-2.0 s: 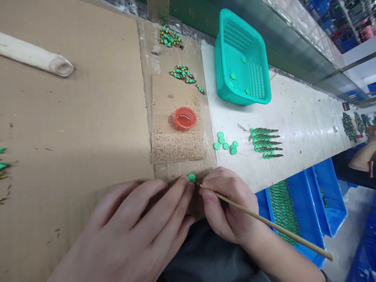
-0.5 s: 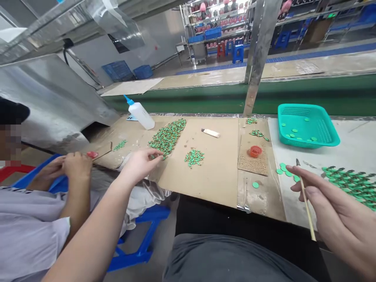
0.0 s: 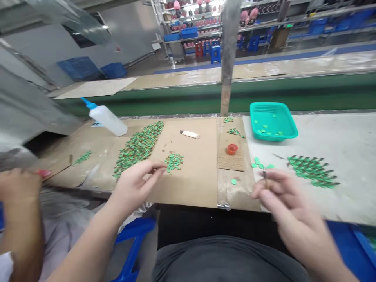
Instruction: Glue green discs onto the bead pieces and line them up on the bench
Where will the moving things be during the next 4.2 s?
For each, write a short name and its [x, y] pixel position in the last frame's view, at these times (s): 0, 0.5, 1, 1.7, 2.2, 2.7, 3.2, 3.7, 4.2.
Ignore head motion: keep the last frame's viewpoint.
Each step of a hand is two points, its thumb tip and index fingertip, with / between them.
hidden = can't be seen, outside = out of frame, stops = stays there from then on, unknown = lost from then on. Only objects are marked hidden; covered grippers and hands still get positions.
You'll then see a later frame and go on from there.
wooden glue applicator stick: [266, 186] [253, 192] [277, 194] [272, 174] [272, 173] [261, 156] [256, 153] [257, 154] [244, 153]
green and gold bead piece: [165, 168] [232, 195] [228, 182] [233, 175] [236, 176] [236, 177] [237, 177] [237, 177] hidden
left hand: [161, 169]/[163, 171] [228, 198]/[237, 187] [229, 181]/[227, 183] [233, 175]/[232, 175] [234, 175]/[235, 176] stops
right hand: [256, 186]/[258, 179] [229, 200]/[236, 202] [265, 176]/[255, 192] [255, 179]/[257, 189] [253, 180]/[257, 191] [240, 172]/[242, 177] [235, 170]/[239, 177] [234, 172]/[243, 179] [234, 170]/[235, 177]

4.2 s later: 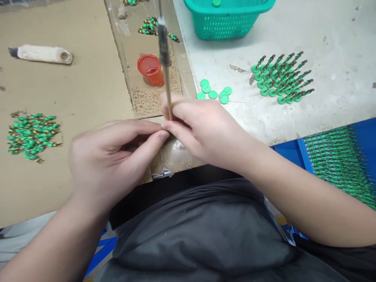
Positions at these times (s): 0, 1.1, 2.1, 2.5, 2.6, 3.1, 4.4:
wooden glue applicator stick: [166, 78] [189, 112] [247, 136] [299, 169] [307, 172] [314, 171] [356, 217]
green disc: hidden hidden [146, 165] [245, 121] [263, 108] hidden hidden
green and gold bead piece: hidden hidden [97, 161] [260, 115] [281, 99] hidden hidden
right hand: [155, 123]/[165, 135] [158, 134]/[161, 143] [209, 148]/[210, 163] [271, 174]/[265, 185] [283, 175]/[276, 187] [292, 172]/[289, 185] [352, 199]/[303, 195]

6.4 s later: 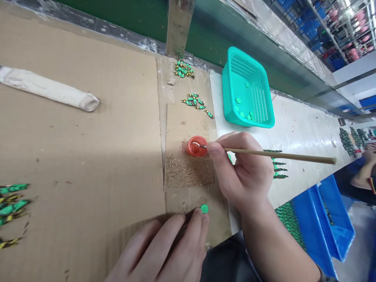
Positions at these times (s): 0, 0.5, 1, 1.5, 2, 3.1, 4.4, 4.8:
wooden glue applicator stick: [264, 154] [293, 187] [276, 224] [293, 263] [281, 262] [314, 171] [317, 235] [281, 212]
right hand: [211, 145]/[214, 163] [226, 171]/[228, 178] [227, 193]/[225, 202] [236, 226]/[236, 224] [231, 233]/[229, 241] [243, 167]/[246, 178] [242, 205]/[246, 211] [227, 193]/[230, 204]

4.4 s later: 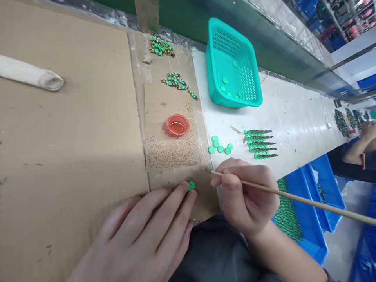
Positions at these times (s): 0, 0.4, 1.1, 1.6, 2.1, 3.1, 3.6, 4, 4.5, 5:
wooden glue applicator stick: [285, 194] [257, 181] [267, 212] [265, 211] [266, 180] [280, 200] [272, 196] [266, 193] [258, 189] [243, 177]
green and gold bead piece: hidden hidden hidden hidden hidden hidden hidden hidden [14, 276] [188, 189]
left hand: [186, 227]/[195, 197] [182, 227]/[194, 201] [183, 233]/[193, 210] [183, 233]/[193, 209] [191, 222]/[196, 191] [160, 270]/[166, 233] unknown
right hand: [219, 178]/[220, 181] [206, 169]/[208, 178] [205, 202]/[211, 209] [205, 201]/[209, 208] [231, 180]/[232, 189] [249, 208]/[235, 199] unknown

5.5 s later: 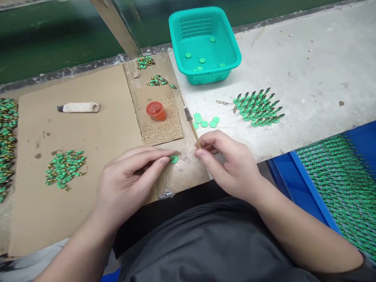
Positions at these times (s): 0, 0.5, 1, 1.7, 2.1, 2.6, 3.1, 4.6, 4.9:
wooden glue applicator stick: [194, 131] [213, 133] [193, 126] [181, 118] [197, 115] [197, 136] [205, 131] [220, 139] [217, 144]
green disc: [175, 159] [175, 159] [175, 159] [175, 159] [175, 159] [175, 159] [175, 159] [136, 176] [95, 219]
green and gold bead piece: [171, 157] [174, 157] [174, 159] [175, 160] [174, 159] [175, 162] [174, 161] [116, 174] [38, 229]
left hand: [166, 158]/[175, 155] [171, 161]/[173, 161] [171, 160]/[176, 159] [170, 160]/[175, 158] [169, 160]/[173, 158] [169, 160]/[175, 157] [169, 161]/[175, 159] [120, 172]/[118, 171] unknown
right hand: [196, 152]/[198, 156] [206, 155]/[212, 164] [176, 151]/[182, 159] [168, 150]/[175, 156] [176, 146]/[185, 154] [174, 159]/[174, 165] [172, 159]/[177, 168] [190, 154]/[202, 161] [185, 158]/[199, 168]

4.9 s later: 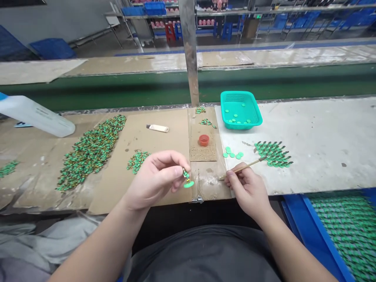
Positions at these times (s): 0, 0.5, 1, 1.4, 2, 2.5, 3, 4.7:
wooden glue applicator stick: [246, 167] [246, 170] [259, 170] [255, 172] [254, 174] [259, 172] [295, 202] hidden
green disc: [189, 184] [202, 184] [227, 176] [226, 178] [228, 180] [226, 179] [242, 175] hidden
green and gold bead piece: [186, 175] [201, 175] [226, 174] [226, 177] [230, 177] [225, 177] [243, 172] hidden
left hand: [194, 170]/[185, 175] [211, 169]/[200, 174] [223, 177]/[227, 174] [223, 176]/[226, 177] [225, 178]/[226, 179] [223, 177]/[226, 176] [245, 170]/[241, 172] unknown
right hand: [225, 170]/[229, 181] [230, 173]/[230, 184] [242, 174]/[241, 182] [236, 175]/[237, 184] [234, 177]/[235, 185] [242, 174]/[243, 182] [273, 197]/[270, 202] unknown

